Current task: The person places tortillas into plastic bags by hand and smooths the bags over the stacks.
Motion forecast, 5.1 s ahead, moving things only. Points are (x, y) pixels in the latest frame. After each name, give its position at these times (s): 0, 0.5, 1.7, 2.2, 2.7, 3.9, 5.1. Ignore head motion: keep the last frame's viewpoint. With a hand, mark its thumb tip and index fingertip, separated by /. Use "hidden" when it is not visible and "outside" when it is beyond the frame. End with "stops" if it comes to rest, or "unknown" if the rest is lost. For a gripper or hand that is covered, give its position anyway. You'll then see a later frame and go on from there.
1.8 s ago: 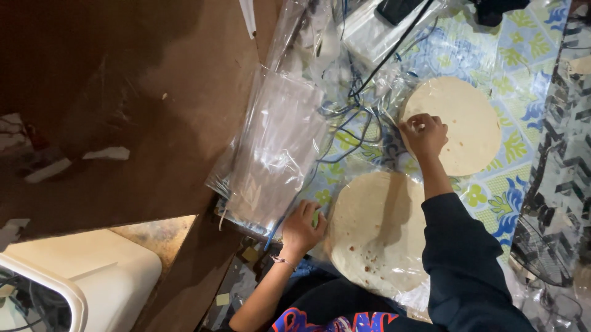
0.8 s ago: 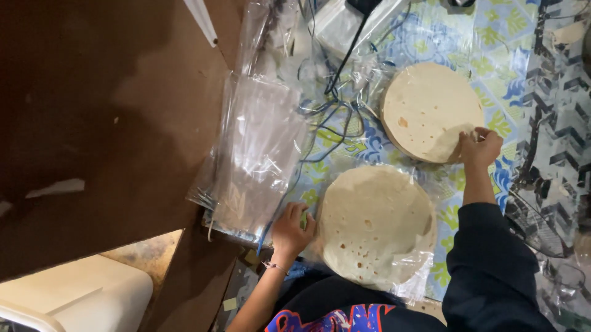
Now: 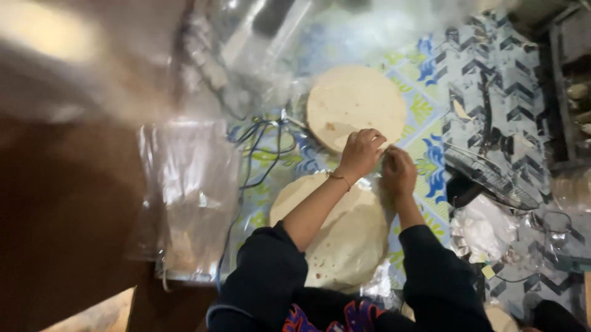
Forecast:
left hand: (381, 151)/(383, 142) (377, 150)/(375, 144) (376, 146)/(377, 144) (384, 145)/(379, 141) (375, 144)/(375, 141) (378, 147)/(374, 143) (358, 121)/(350, 118)
right hand: (387, 155)/(388, 151) (388, 156)/(391, 150) (385, 158)/(387, 146) (385, 161)/(385, 145) (388, 161)/(384, 144) (387, 157)/(382, 144) (379, 161)/(377, 140)

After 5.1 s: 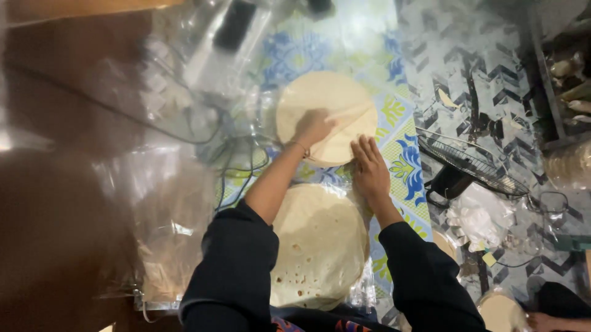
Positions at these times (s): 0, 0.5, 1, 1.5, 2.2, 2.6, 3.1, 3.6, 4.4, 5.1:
round tortilla with a brown spot: (328, 104) (303, 89) (246, 78) (330, 304) (260, 293) (293, 269) (279, 288) stops
clear plastic bag: hidden hidden hidden hidden hidden hidden (165, 234) (146, 253) (296, 266) (237, 253)
left hand: (335, 122)/(327, 119) (260, 74)/(255, 72) (247, 55)/(234, 47) (296, 291)/(305, 269) (235, 291)/(235, 285) (264, 298)/(264, 293) (176, 238)/(173, 234) (159, 233)/(157, 225) (280, 286)/(280, 273) (81, 280)/(78, 271)
right hand: (359, 163)/(353, 142) (366, 166)/(357, 139) (366, 157)/(359, 134) (349, 224)/(331, 218) (366, 284)/(356, 272) (359, 289)/(342, 273) (343, 287)/(338, 270) (333, 289)/(328, 276) (309, 259)/(316, 266) (409, 239)/(408, 242)

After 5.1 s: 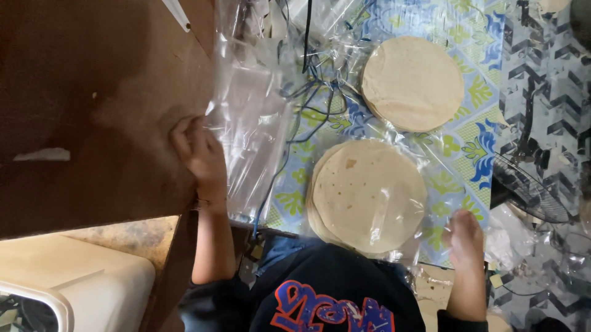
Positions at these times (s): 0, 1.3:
clear plastic bag: (319, 166) (224, 215)
left hand: (198, 127)/(202, 117) (202, 254)/(178, 233)
right hand: (459, 214)/(457, 217) (301, 153)/(295, 137)

